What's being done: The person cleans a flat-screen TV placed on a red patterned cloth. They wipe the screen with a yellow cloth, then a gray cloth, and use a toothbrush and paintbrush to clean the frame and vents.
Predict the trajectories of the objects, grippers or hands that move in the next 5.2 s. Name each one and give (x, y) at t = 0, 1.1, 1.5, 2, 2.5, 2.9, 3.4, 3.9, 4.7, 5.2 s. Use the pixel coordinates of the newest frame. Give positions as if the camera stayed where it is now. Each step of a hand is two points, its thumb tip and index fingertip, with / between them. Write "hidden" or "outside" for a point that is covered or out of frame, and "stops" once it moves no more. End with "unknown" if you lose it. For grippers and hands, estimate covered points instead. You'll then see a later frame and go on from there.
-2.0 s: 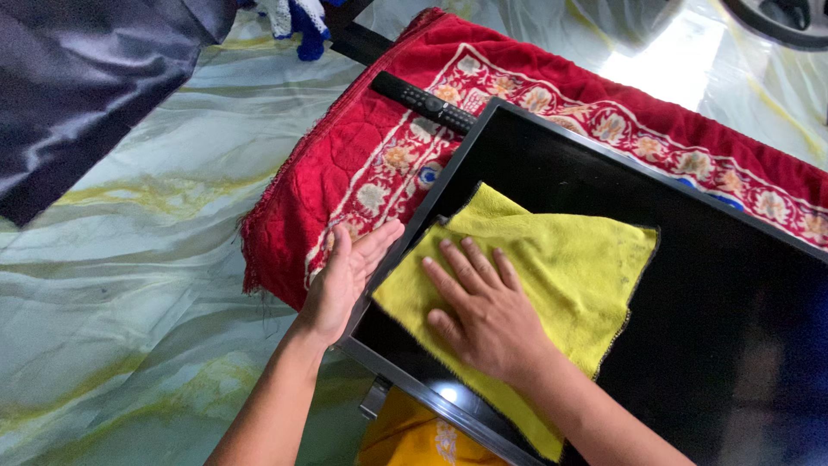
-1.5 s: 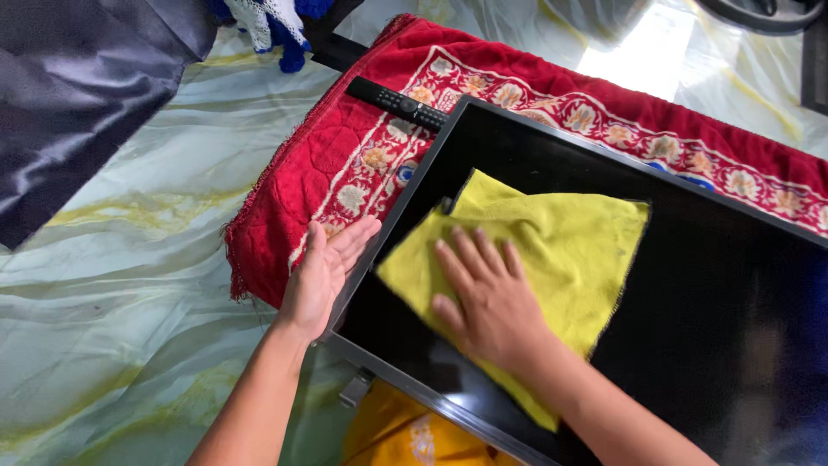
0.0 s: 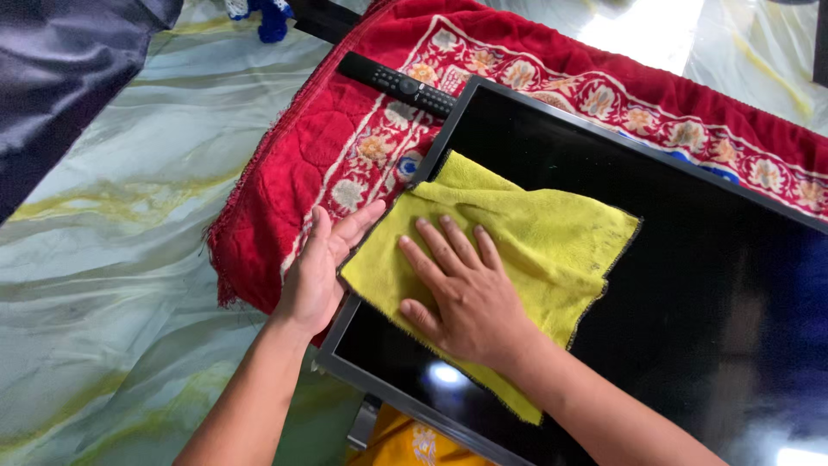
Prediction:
yellow and gray two-sided cloth: (505, 259) (557, 186) (640, 223) (539, 282) (481, 284) (591, 334) (644, 384) (719, 413) (709, 335) (703, 309)
left hand: (314, 207)/(386, 207) (360, 173)/(390, 161) (360, 181)/(397, 169) (299, 261)/(338, 239) (284, 265)/(330, 238) (374, 359)/(382, 317) (476, 380)/(481, 365) (519, 388)/(527, 379) (554, 303)/(550, 292) (432, 199)/(432, 176)
right hand: (401, 305)/(405, 234) (480, 158)/(506, 119) (566, 184)/(603, 149) (435, 351)/(427, 285) (382, 385)/(359, 330) (507, 400)/(505, 334) (571, 415)/(592, 353) (624, 420)/(659, 368) (602, 333)/(619, 279) (570, 332)/(573, 281)

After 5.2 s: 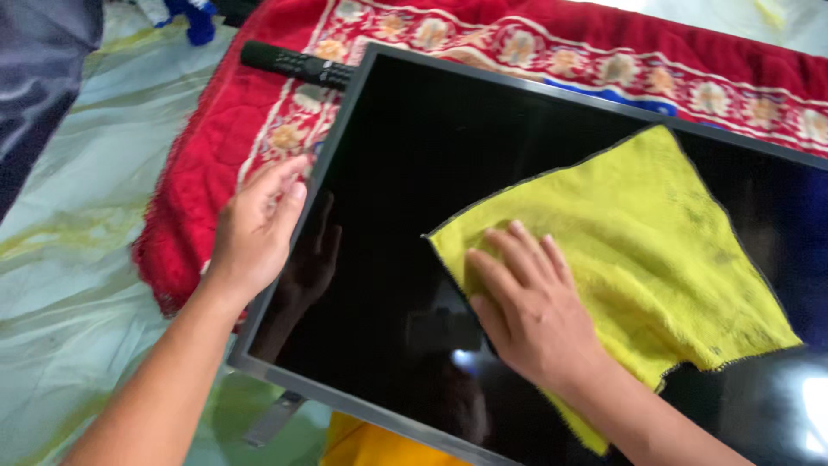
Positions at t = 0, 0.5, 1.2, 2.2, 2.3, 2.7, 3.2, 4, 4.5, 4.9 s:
yellow and gray two-sided cloth: (608, 265) (483, 237) (478, 186) (558, 282) (570, 278) (619, 301) (645, 329) (701, 461) outside outside
left hand: (302, 188)/(306, 164) (234, 183)/(301, 174) (234, 167)/(305, 160) (463, 203)/(465, 172) (482, 201)/(482, 174) (540, 275)/(533, 242) (561, 313)/(555, 280) (513, 464)/(522, 440) outside/(522, 448) outside
right hand: (473, 304)/(474, 251) (371, 275)/(363, 215) (375, 172)/(387, 121) (474, 233)/(505, 191) (488, 239)/(520, 195) (536, 265)/(564, 218) (564, 290)/(595, 245) (587, 409)/(632, 365) outside/(673, 430) outside

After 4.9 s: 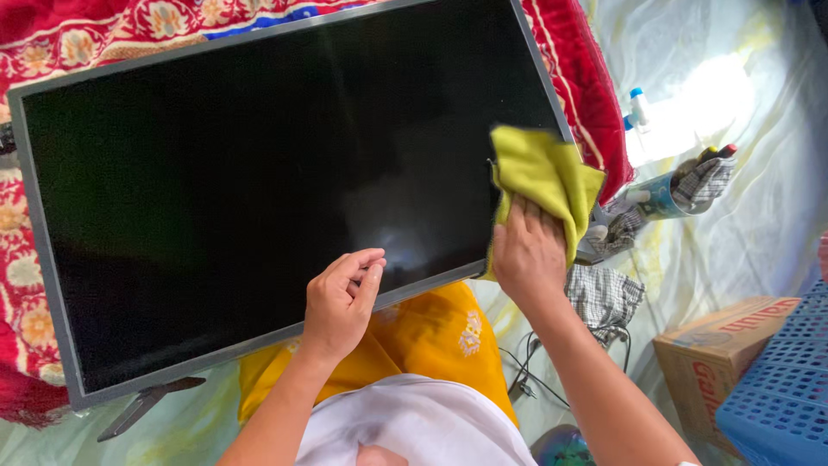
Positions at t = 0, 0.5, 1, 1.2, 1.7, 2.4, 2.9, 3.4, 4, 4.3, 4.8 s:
yellow and gray two-sided cloth: (541, 188) (530, 218) (449, 221) (370, 204) (339, 193) (345, 197) (323, 212) (542, 205) (446, 242) (403, 223) (442, 118)
left hand: (378, 266)/(381, 252) (464, 224)/(440, 200) (320, 207)/(311, 205) (224, 165)/(211, 151) (215, 225)/(203, 222) (234, 205)/(208, 183) (288, 182)/(298, 174) (348, 272)/(363, 254) (305, 325)/(322, 315) (284, 318)/(301, 313) (172, 324)/(191, 318)
right hand: (494, 230)/(513, 196) (580, 153)/(595, 125) (489, 123)/(494, 112) (423, 86)/(419, 67) (467, 143)/(463, 130) (421, 136)/(417, 98) (330, 179)/(344, 171) (586, 192)/(587, 173) (441, 314)/(426, 284) (410, 294)/(376, 245) (420, 163)/(418, 111)

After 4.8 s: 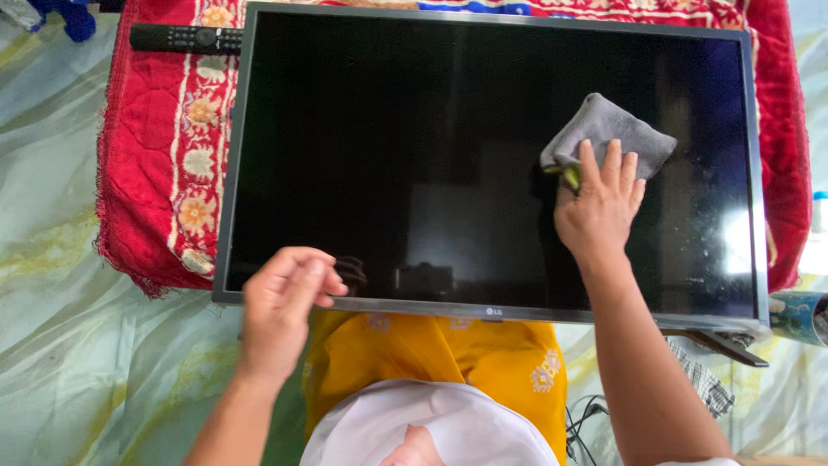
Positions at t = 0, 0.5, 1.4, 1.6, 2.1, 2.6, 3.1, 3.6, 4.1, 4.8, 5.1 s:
yellow and gray two-sided cloth: (605, 142) (356, 223) (261, 262) (252, 225) (332, 60) (415, 85) (548, 106) (717, 181) (735, 236) (684, 135) (729, 79)
left hand: (318, 264)/(332, 263) (205, 217)/(206, 203) (176, 233)/(238, 212) (176, 227)/(247, 206) (174, 204)/(234, 190) (140, 200)/(199, 183) (322, 256)/(338, 226) (490, 226)/(496, 209) (550, 221)/(556, 205) (580, 214)/(591, 203) (573, 204)/(585, 199)
right hand: (562, 180)/(584, 130) (339, 285)/(346, 216) (293, 299)/(254, 282) (271, 253)/(239, 233) (338, 91)/(325, 58) (424, 115)/(420, 103) (543, 148)/(547, 148) (701, 197)/(710, 176) (717, 267)/(716, 242) (674, 163)/(680, 140) (715, 104)/(724, 78)

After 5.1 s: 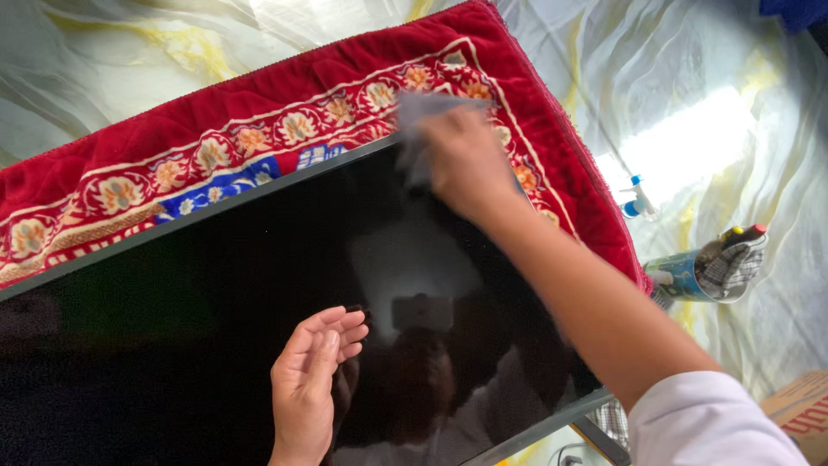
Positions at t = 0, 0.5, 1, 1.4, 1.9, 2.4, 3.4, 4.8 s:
yellow and gray two-sided cloth: (433, 129) (420, 186) (607, 295) (554, 264) (598, 292) (587, 285) (599, 252) (599, 252)
black and white checkered cloth: (732, 263) (732, 263) (732, 263) (732, 263) (732, 251) (823, 282) (606, 313) (606, 313)
red toothbrush: hidden hidden hidden hidden hidden (701, 271) (677, 270) outside
left hand: (331, 329)/(349, 310) (281, 370)/(303, 348) (269, 438)/(295, 413) (484, 353)/(498, 334) (626, 275)/(615, 270) (599, 300)/(607, 270) (582, 280)/(582, 257) outside
right hand: (437, 154)/(425, 133) (441, 213)/(425, 197) (611, 288)/(608, 273) (571, 267)/(566, 273) (692, 254)/(723, 265) (816, 304)/outside (676, 252)/(681, 252) outside

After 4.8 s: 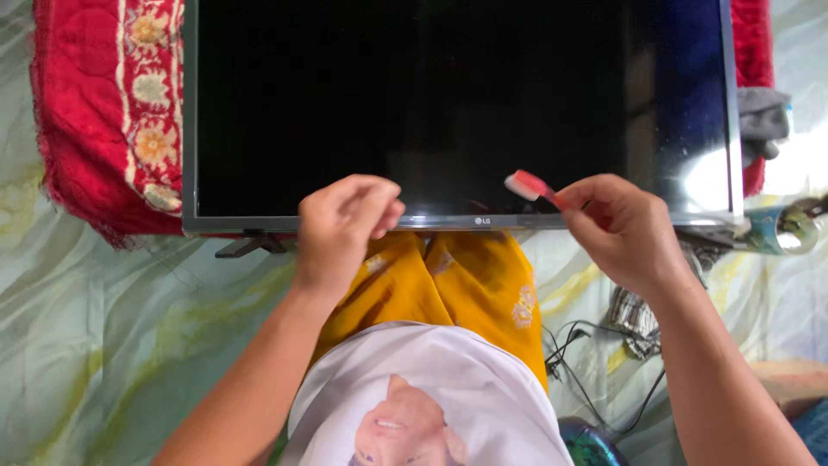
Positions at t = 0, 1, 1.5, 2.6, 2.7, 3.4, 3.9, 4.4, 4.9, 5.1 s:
red toothbrush: (559, 201) (318, 191) (329, 192) (322, 202) (327, 208) (318, 195) (314, 216) (317, 200) (311, 198) (328, 196)
left hand: (384, 190)/(393, 196) (318, 244)/(322, 249) (313, 225)/(304, 208) (318, 231)/(308, 221) (314, 229)/(305, 219) (309, 210)/(311, 220) (314, 210)/(320, 218) (312, 208)/(319, 216) (312, 196)/(319, 210) (315, 199)/(318, 212)
right hand: (562, 209)/(557, 200) (374, 211)/(369, 201) (384, 210)/(379, 200) (380, 224)/(370, 214) (379, 222)/(373, 211) (369, 207)/(367, 201) (373, 219)/(361, 211) (344, 211)/(348, 194) (339, 207)/(345, 195) (348, 194)/(348, 181)

